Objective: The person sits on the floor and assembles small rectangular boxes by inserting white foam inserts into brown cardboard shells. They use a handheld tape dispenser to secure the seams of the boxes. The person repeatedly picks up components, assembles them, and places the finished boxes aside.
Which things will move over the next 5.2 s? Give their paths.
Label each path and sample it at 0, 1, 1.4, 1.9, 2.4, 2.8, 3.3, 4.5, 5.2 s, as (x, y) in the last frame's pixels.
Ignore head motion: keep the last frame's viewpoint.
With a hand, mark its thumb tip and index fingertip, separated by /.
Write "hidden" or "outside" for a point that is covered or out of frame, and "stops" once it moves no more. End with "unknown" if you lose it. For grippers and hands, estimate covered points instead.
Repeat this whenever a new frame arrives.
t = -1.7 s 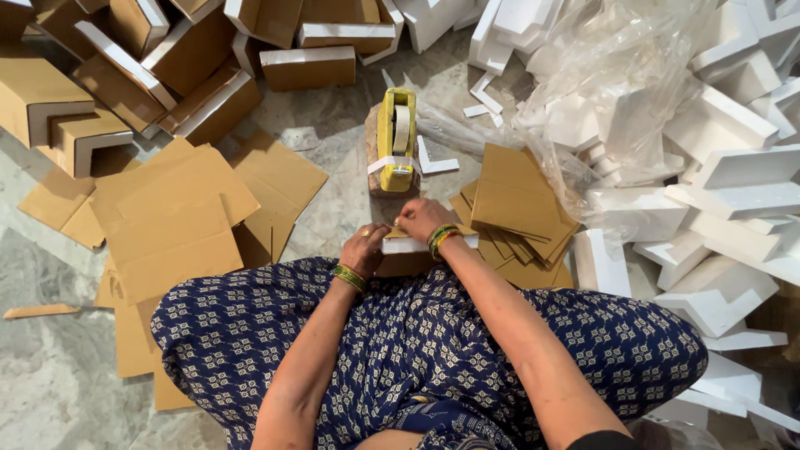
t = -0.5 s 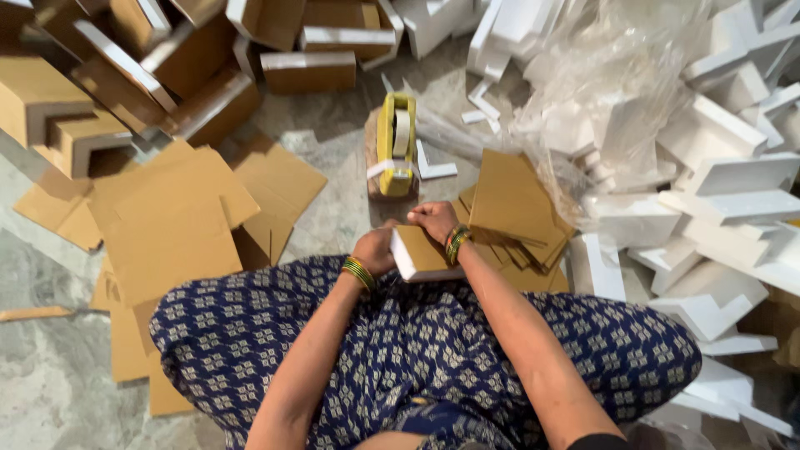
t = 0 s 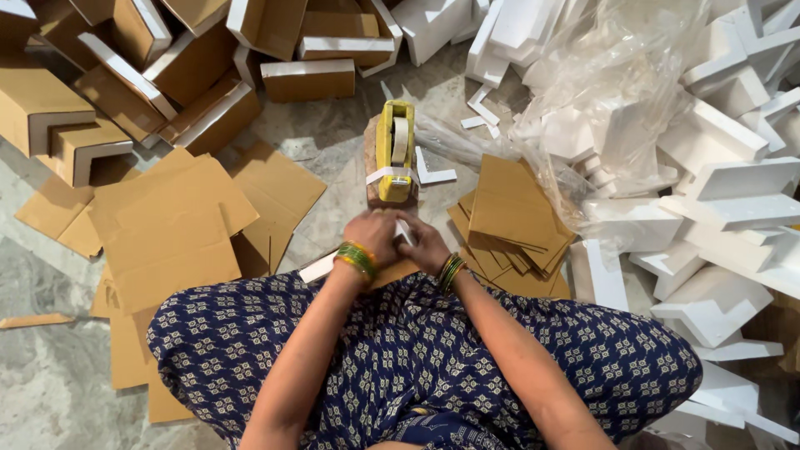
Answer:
cardboard-covered foam corner piece: (362, 260) (371, 250) (368, 250) (368, 250) (368, 256) (372, 260) (394, 242) (411, 244) (410, 246)
left hand: (398, 241)/(391, 218) (394, 240)/(402, 231) (398, 245)/(396, 227) (391, 247)/(389, 228) (392, 250)/(389, 229) (405, 256)/(400, 239) (394, 230)/(398, 212) (377, 234)/(377, 216) (376, 245)/(375, 223)
right hand: (401, 250)/(396, 211) (407, 182)/(411, 178) (403, 267)/(407, 260) (414, 247)/(419, 243) (399, 226)/(401, 230) (408, 246)/(407, 244) (438, 230)/(423, 214) (387, 256)/(391, 251) (401, 222)/(407, 218)

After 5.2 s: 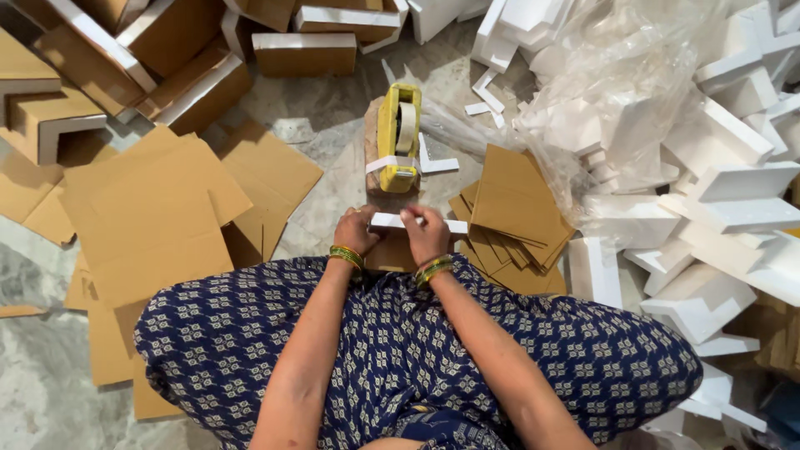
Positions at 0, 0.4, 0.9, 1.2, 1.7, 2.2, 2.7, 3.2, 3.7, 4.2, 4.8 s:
cardboard-covered foam corner piece: (412, 240) (414, 246) (425, 249) (431, 254) (441, 261) (439, 265) (425, 257) (456, 192) hidden hidden hidden
creased brown cardboard sheet: (515, 194) (515, 194) (515, 194) (515, 194) (515, 194) (515, 194) (515, 194) (515, 194) (515, 194) (467, 211) (427, 245)
left hand: (377, 237)/(377, 214) (381, 239)/(380, 216) (390, 250)/(398, 235) (410, 259)/(426, 250) (399, 260)/(412, 239) (399, 255)/(405, 242) (389, 248)/(382, 225) (360, 217)/(344, 185) (361, 221)/(351, 200) (410, 230)/(406, 234) (397, 242)/(387, 232)
right hand: (405, 215)/(411, 211) (392, 207)/(400, 208) (402, 229)/(396, 212) (409, 236)/(400, 227) (404, 219)/(411, 221) (426, 242)/(422, 226) (459, 220)/(449, 228) (484, 156)/(496, 146) (492, 155)/(492, 144) (461, 242)/(465, 235) (574, 271)/(597, 281)

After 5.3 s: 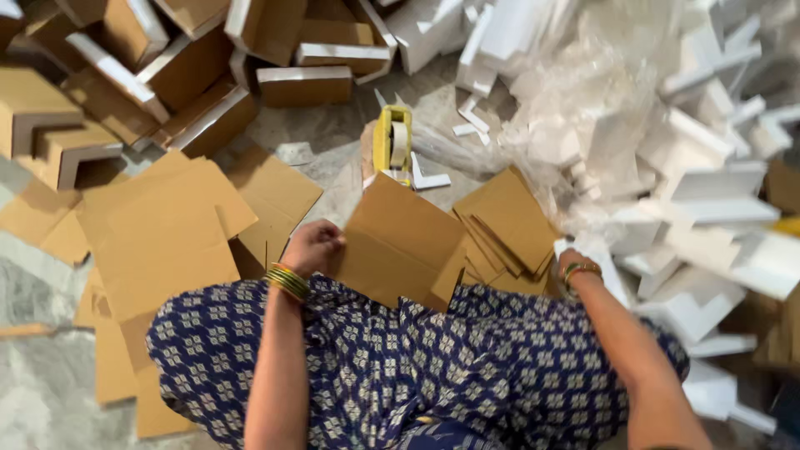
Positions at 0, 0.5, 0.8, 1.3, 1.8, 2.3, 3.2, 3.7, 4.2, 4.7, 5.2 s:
creased brown cardboard sheet: (398, 241) (378, 212) (373, 213) (368, 236) (362, 247) (353, 231) (317, 228) (293, 200) (337, 227) (375, 251) (383, 215)
white L-shaped foam insert: (588, 265) (561, 187) (451, 234) (394, 211) (384, 204) (376, 192) (341, 194) (342, 211) (289, 214) (366, 283) (385, 241)
brown cardboard sheet: (440, 288) (440, 288) (440, 288) (440, 288) (440, 288) (440, 288) (440, 288) (440, 288) (460, 257) (489, 241) (489, 241)
left hand: (339, 238)/(338, 234) (326, 215)/(324, 207) (340, 227)/(332, 197) (344, 244)/(339, 191) (339, 253)/(350, 194) (355, 248)/(345, 190) (321, 241)/(330, 188) (322, 231)/(321, 190) (262, 216)/(272, 213) (375, 287)/(380, 241) (356, 232)/(353, 215)
right hand: (552, 268)/(564, 262) (596, 193)/(597, 179) (463, 234)/(478, 202) (416, 255)/(404, 227) (418, 239)/(409, 212) (410, 224)/(419, 192) (342, 233)/(357, 198) (334, 242)/(340, 213) (405, 271)/(401, 248) (413, 251)/(393, 235) (425, 233)/(425, 218)

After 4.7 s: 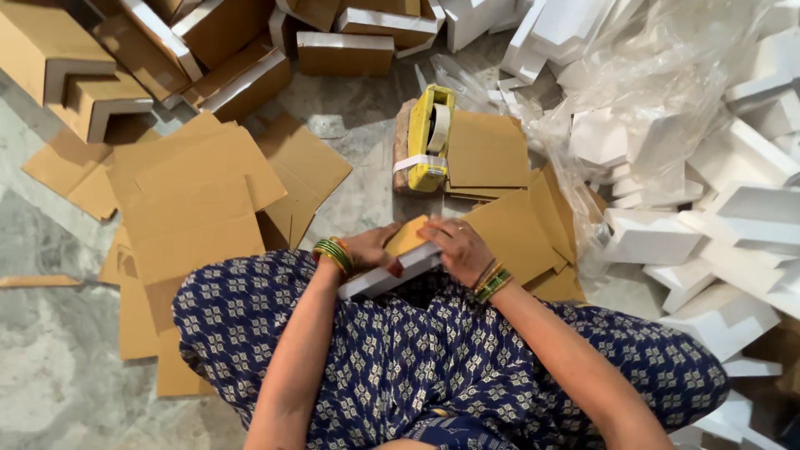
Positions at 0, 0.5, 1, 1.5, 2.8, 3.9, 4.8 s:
creased brown cardboard sheet: (406, 238) (413, 204) (401, 197) hidden hidden hidden hidden
white L-shaped foam insert: (390, 269) (409, 230) (402, 227) (400, 226) (408, 190) (400, 214) (405, 215)
creased brown cardboard liner sheet: (188, 222) (188, 222) (188, 222) (188, 237) (414, 218) (405, 234) (414, 240)
left hand: (398, 274)/(406, 228) (381, 216)/(381, 198) (334, 203)/(324, 163) (178, 259)/(133, 261) (365, 216)/(358, 208) (365, 227)/(363, 203) (405, 227)/(396, 186)
right hand: (439, 243)/(422, 224) (449, 227)/(451, 211) (441, 225)/(448, 209) (438, 225)/(447, 208) (437, 228)/(454, 222) (419, 236)/(429, 213) (419, 233)/(427, 212)

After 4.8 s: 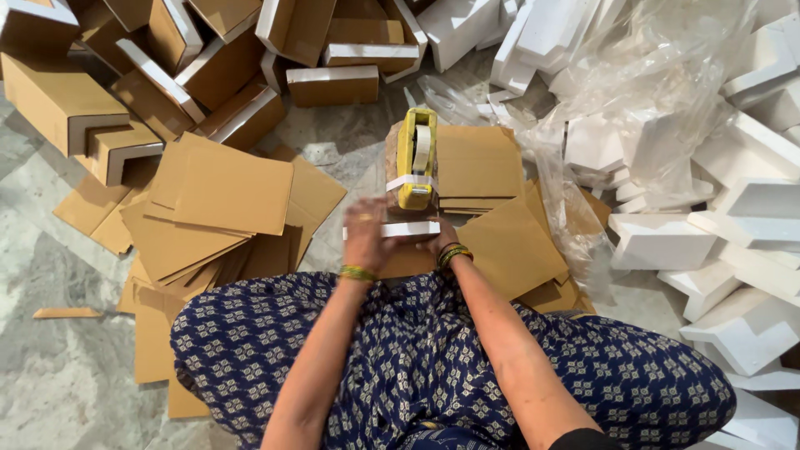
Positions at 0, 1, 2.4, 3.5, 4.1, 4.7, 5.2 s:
white L-shaped foam insert: (398, 230) (383, 230) (386, 236) (406, 233) (418, 237) (427, 241) (429, 239)
creased brown cardboard liner sheet: (400, 256) (381, 257) (383, 262) (405, 259) (413, 261) (423, 263) (426, 260)
left hand: (395, 243)/(381, 203) (400, 243)/(400, 224) (409, 252)/(400, 227) (373, 242)/(377, 223) (382, 245)/(385, 226) (387, 248)/(387, 226) (387, 249)/(386, 225)
right hand: (416, 245)/(423, 223) (416, 174)/(419, 175) (411, 229)/(419, 231) (450, 247)/(443, 228) (416, 178)/(420, 178) (395, 258)/(398, 255) (400, 264)/(408, 258)

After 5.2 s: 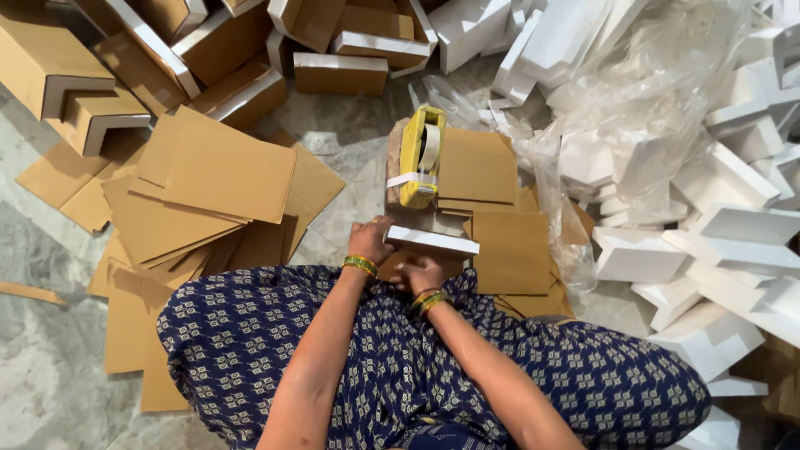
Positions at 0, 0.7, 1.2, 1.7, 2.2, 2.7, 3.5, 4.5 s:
white L-shaped foam insert: (432, 241) (427, 251) (433, 273) (446, 242) (380, 233) stops
creased brown cardboard liner sheet: (428, 262) (418, 275) (421, 268) (424, 260) (396, 263) (381, 256) (370, 258) (379, 260)
left hand: (391, 248)/(393, 223) (401, 258)/(395, 237) (406, 253)/(418, 230) (427, 215)/(427, 217) (409, 227)/(410, 229) (411, 243)/(414, 227) (406, 250)/(405, 230) (420, 248)/(408, 226)
right hand: (401, 264)/(409, 259) (404, 235)/(410, 237) (421, 245)/(416, 241) (449, 209)/(438, 206) (424, 251)/(424, 227) (426, 183)/(427, 181) (409, 268)/(416, 265) (435, 238)/(432, 225)

